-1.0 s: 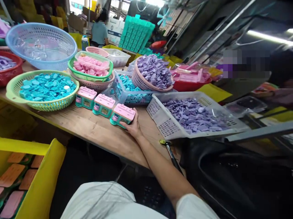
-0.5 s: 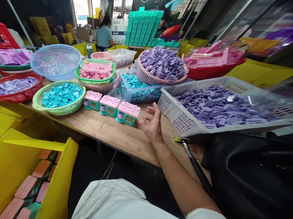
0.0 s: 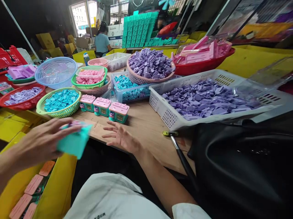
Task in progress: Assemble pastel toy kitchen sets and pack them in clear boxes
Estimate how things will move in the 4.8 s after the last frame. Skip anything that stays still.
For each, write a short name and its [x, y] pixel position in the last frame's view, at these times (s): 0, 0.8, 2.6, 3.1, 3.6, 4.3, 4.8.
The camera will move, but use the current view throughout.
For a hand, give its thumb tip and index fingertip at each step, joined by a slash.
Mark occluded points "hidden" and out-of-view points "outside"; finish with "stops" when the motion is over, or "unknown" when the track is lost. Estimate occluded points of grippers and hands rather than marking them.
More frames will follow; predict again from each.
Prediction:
pink and teal toy kitchen unit: [74, 139] hidden [154, 120] stops
pink and teal toy kitchen unit: [102, 106] [103, 103] [115, 100] stops
pink and teal toy kitchen unit: [87, 102] [90, 102] hidden [128, 81] stops
left hand: [69, 147]/[84, 130] [105, 100]/[108, 90] unknown

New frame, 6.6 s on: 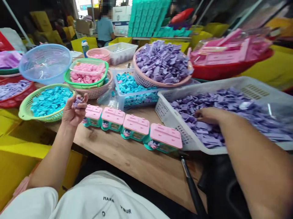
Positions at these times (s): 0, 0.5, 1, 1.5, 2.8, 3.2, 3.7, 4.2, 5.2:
pink and teal toy kitchen unit: [165, 139] [165, 139] [165, 139] [165, 139] [165, 139] [148, 135] [148, 135] [148, 136] [141, 136]
small purple plastic part: hidden hidden [142, 120] [130, 110] [172, 116] [155, 117] [157, 120] [159, 122] hidden
handful of purple plastic parts: [78, 101] [74, 103] [103, 104] [88, 100] [154, 118] hidden hidden hidden hidden
left hand: [77, 93]/[78, 97] [83, 103]/[80, 103] [104, 106]/[108, 104] [93, 103]/[95, 102] [168, 121]/[169, 116] [152, 119]/[156, 117] [155, 121]/[159, 120] [157, 123]/[157, 122] [130, 112]/[128, 114]

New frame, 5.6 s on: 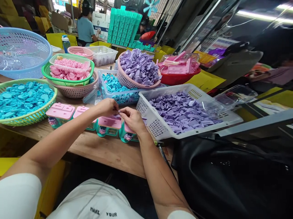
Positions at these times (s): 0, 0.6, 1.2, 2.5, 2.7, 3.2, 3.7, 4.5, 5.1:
small purple plastic part: hidden hidden hidden hidden [89, 103] [92, 109] [91, 109] [90, 110] hidden
left hand: [117, 113]/[117, 113] [113, 106]/[112, 108] [91, 101]/[95, 103] [81, 102]/[81, 102] [86, 103]/[86, 105] [92, 111]/[90, 111] [88, 111]/[90, 111] [91, 114]/[88, 111] [61, 99]/[63, 105]
right hand: [120, 113]/[118, 113] [118, 114]/[117, 110] [86, 108]/[88, 104] [89, 100]/[90, 98] [91, 107]/[92, 104] [97, 113]/[97, 115] [93, 108]/[92, 109] [92, 109]/[92, 111] [57, 108]/[64, 106]

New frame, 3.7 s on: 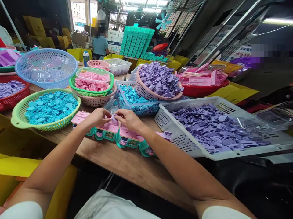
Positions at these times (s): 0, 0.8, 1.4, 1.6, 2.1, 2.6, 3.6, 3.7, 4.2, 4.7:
left hand: [111, 119]/[111, 119] [112, 123]/[110, 120] [90, 108]/[89, 113] [93, 108]/[86, 113] [89, 114]/[89, 112] [87, 117]/[87, 115] [105, 100]/[100, 99] [114, 96]/[108, 96] [138, 74]/[135, 81] [128, 80]/[123, 82]
right hand: [115, 117]/[114, 118] [113, 118]/[112, 120] [85, 116]/[90, 114] [82, 117]/[87, 114] [87, 112]/[88, 112] [91, 118]/[87, 118] [129, 90]/[130, 88] [129, 90]/[130, 88] [129, 84]/[130, 78] unknown

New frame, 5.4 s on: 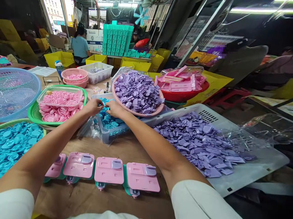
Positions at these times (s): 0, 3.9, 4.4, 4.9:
pink basket of purple parts: [138, 94] [179, 94] [187, 97] [186, 96]
left hand: [104, 108]/[104, 109] [151, 89]/[145, 91] [134, 110]/[139, 109] [131, 110]/[133, 105]
right hand: [107, 112]/[104, 109] [214, 108]/[216, 111] [222, 114]/[225, 112] [221, 112]/[225, 110]

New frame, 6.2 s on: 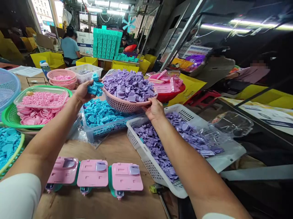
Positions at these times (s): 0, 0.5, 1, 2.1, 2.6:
pink basket of purple parts: [129, 91] [125, 100] stops
handful of blue plastic parts: [95, 87] [92, 96] outside [122, 204] [123, 202]
small blue plastic part: hidden hidden outside [140, 186] [123, 165]
left hand: [94, 81]/[102, 81] [92, 93]/[98, 97] outside [118, 203]/[118, 176] [118, 202]/[121, 176]
right hand: [148, 96]/[151, 100] [148, 105]/[152, 106] [126, 218]/[125, 201] [141, 196]/[138, 180] [125, 170]/[123, 159]

